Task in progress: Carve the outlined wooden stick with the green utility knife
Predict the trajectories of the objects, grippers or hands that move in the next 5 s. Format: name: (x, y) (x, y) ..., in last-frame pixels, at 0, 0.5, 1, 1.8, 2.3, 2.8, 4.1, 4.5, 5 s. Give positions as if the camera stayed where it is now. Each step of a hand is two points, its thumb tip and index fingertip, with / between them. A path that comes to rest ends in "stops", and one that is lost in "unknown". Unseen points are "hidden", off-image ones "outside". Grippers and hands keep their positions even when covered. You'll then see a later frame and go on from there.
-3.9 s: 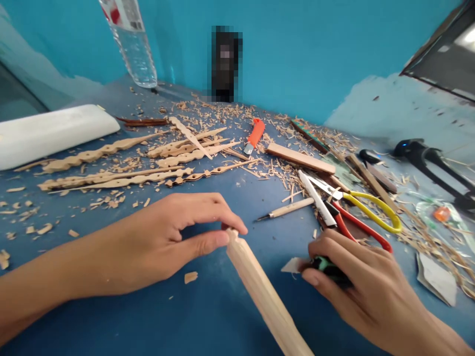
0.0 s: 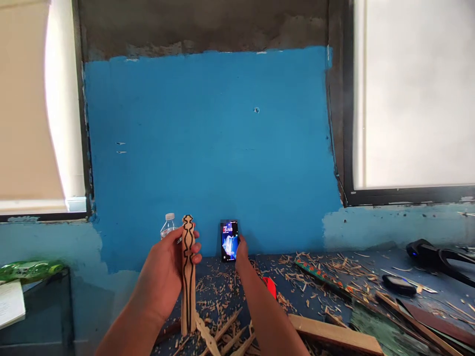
left hand: (187, 223)/(193, 228) (188, 221)/(193, 228) (188, 223)/(195, 226) (193, 225)/(201, 222) unknown

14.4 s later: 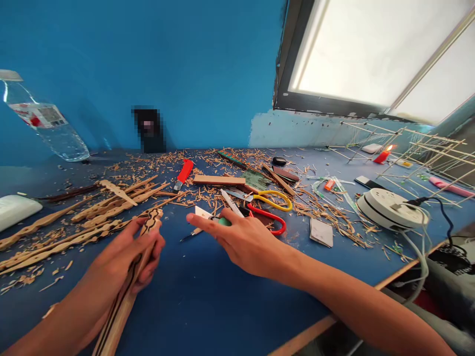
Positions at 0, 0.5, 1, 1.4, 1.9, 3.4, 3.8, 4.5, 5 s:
wooden stick with black outline: (130, 284) (132, 250) (136, 246) (147, 272) (162, 281) (185, 320) (182, 317) (173, 308) (167, 305)
green utility knife: (221, 222) (224, 238) (229, 227) (224, 238) (237, 234) (198, 268) (191, 270) (196, 267) (195, 267)
left hand: (167, 232)/(161, 237) (147, 220)/(141, 218) (133, 224)/(144, 213) (133, 228)/(141, 213) (144, 225)/(150, 218) (167, 274)/(175, 274) (165, 275)/(173, 281) (162, 280)/(171, 281) (159, 285)/(167, 283)
right hand: (218, 232)/(190, 215) (223, 247)/(208, 221) (218, 235)/(218, 225) (217, 244)/(213, 233) (222, 230)/(217, 225) (183, 269)/(211, 263) (174, 269)/(202, 261) (185, 270)/(205, 266) (181, 272)/(202, 270)

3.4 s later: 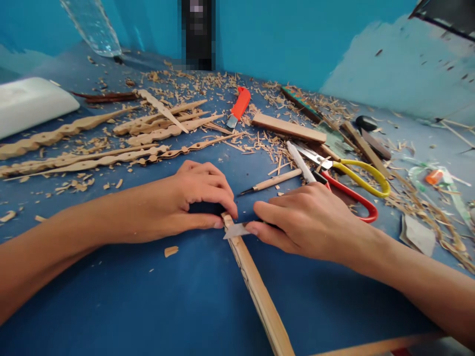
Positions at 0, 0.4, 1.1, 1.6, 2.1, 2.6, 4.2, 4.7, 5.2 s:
wooden stick with black outline: (257, 287) (250, 280) (239, 267) (234, 263) (227, 275) (182, 262) (186, 227) (194, 226) (193, 229)
green utility knife: (260, 227) (252, 227) (253, 224) (252, 223) (267, 224) (296, 206) (255, 222) (261, 248) (259, 243)
left hand: (226, 224)/(234, 227) (223, 224)/(230, 233) (223, 231)/(230, 233) (230, 241)/(226, 233) unknown
right hand: (248, 225)/(270, 224) (236, 222)/(261, 219) (242, 223)/(263, 225) (237, 224)/(257, 228) (249, 222)/(271, 234) (272, 156)/(279, 220) (238, 243)/(230, 208) (270, 270)/(234, 239) (265, 260)/(240, 248)

